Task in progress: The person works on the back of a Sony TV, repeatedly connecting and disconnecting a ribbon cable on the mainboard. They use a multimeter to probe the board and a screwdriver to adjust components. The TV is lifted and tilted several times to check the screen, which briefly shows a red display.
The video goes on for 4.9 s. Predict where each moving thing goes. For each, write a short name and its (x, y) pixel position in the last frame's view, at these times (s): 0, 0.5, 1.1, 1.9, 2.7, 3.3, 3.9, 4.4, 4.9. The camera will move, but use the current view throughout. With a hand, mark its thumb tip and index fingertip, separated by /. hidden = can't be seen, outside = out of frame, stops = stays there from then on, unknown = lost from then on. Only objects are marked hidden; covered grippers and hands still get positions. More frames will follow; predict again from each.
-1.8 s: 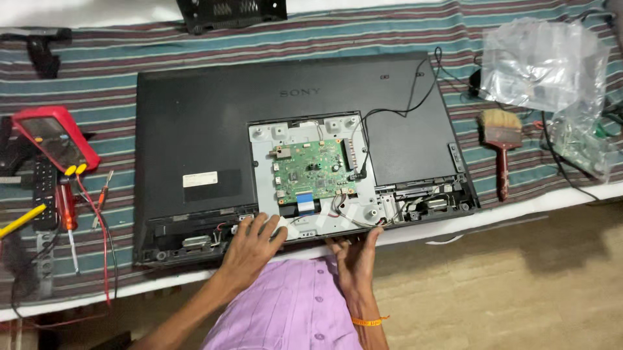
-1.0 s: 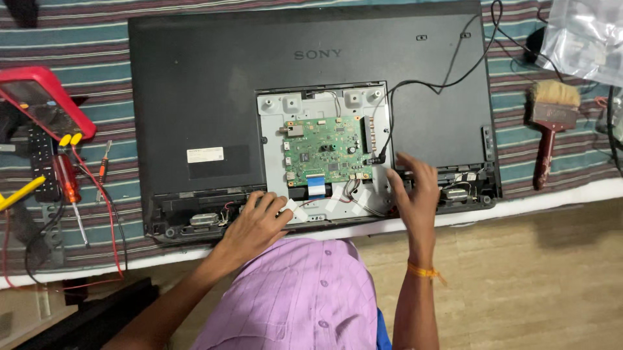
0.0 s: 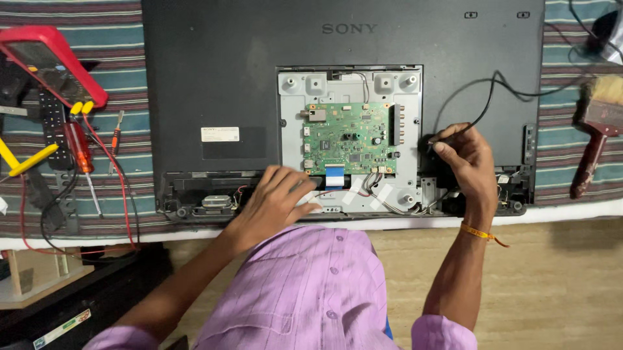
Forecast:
white ribbon cable with blue tab: (334, 177) (334, 177) (334, 177) (334, 177) (334, 183) (334, 183) (333, 195) (333, 205) (335, 186)
black power cable with plug: (494, 78) (460, 67) stops
left hand: (318, 208)/(313, 187) (325, 174)/(329, 168) (329, 179)/(330, 169) (322, 185)/(318, 180) (326, 196)/(325, 192) (327, 196)/(325, 192) (328, 203)/(324, 192) (320, 214)/(325, 211) (328, 196)/(323, 191)
right hand: (432, 144)/(438, 134) (414, 166)/(422, 157) (352, 195)/(356, 183) (351, 195)/(356, 184) (342, 189)/(344, 181) (342, 190)/(344, 179) (347, 199)/(346, 196) (348, 216)/(345, 211) (348, 189)/(354, 184)

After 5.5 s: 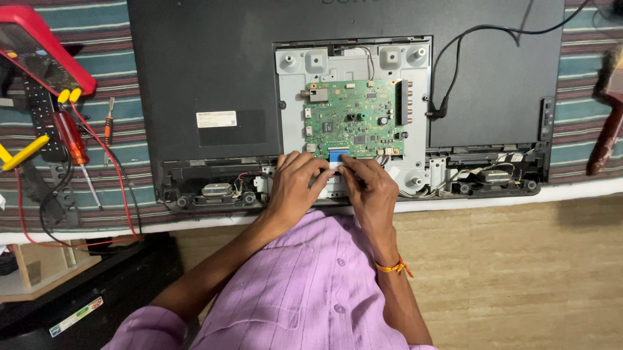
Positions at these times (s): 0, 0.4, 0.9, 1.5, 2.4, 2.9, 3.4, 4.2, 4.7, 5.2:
black power cable with plug: (469, 29) (469, 29) (469, 29) (469, 29) (469, 29) (469, 29) (469, 29) (469, 29) (483, 18) (457, 44)
left hand: (332, 173)/(327, 167) (332, 172)/(327, 168) (331, 168)/(326, 166) (332, 165)/(324, 167) (332, 170)/(332, 152) (335, 164)/(328, 150) (327, 167)/(334, 150) (329, 172)/(338, 153) (321, 214)/(322, 189) (321, 217)/(319, 194)
right hand: (342, 169)/(345, 155) (343, 166)/(345, 153) (346, 163)/(351, 157) (346, 164)/(350, 158) (346, 162)/(351, 158) (345, 161)/(352, 159) (347, 162)/(356, 152) (348, 164)/(357, 167) (436, 111)/(456, 99) (420, 136)/(430, 124)

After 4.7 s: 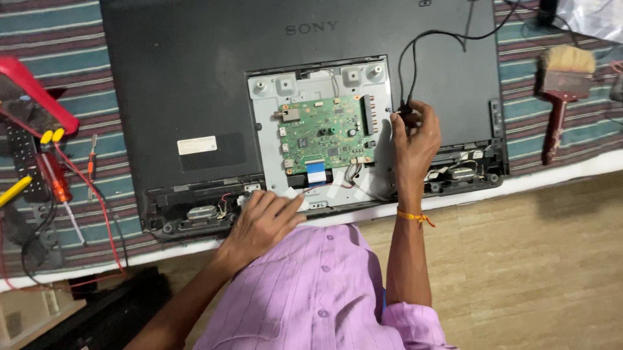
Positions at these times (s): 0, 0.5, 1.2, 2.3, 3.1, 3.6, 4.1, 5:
black Sony TV: (311, 105) (311, 105) (311, 105) (344, 77) outside outside outside outside
black power cable with plug: (424, 34) (407, 58) outside stops
left hand: (303, 219)/(301, 195) (304, 223)/(300, 201) (306, 222)/(304, 207) (281, 149)/(309, 132) unknown
right hand: (396, 116)/(412, 104) (386, 140)/(394, 128) (402, 135)/(404, 123) (358, 146)/(384, 123) (419, 151)/(420, 145) (398, 148)/(400, 147) (465, 62)/(455, 62) outside

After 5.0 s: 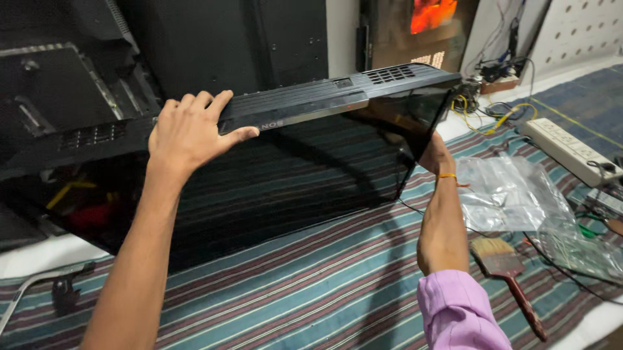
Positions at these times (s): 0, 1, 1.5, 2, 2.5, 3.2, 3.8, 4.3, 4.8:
black Sony TV: (243, 170) (260, 167) stops
right hand: (413, 111)/(394, 108) (433, 104)/(402, 103) (428, 106)/(402, 106) (419, 100)/(402, 99) (426, 99)/(406, 101) (428, 99)/(405, 99) stops

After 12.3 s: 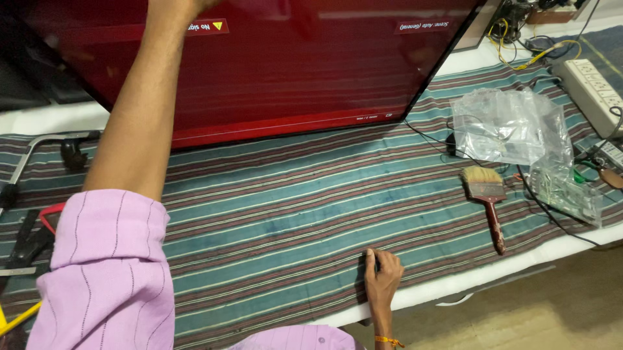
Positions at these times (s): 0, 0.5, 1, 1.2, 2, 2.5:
black Sony TV: hidden hidden (271, 72) (271, 108) (298, 221) (300, 215)
black power cable with plug: (426, 136) (426, 136) (426, 136) (426, 136) (426, 136) (365, 169)
right hand: (369, 252)/(371, 252) (371, 248)/(372, 248) (363, 235)/(353, 229) (363, 229)/(352, 207) (367, 301)/(351, 291) (356, 242)/(355, 228)

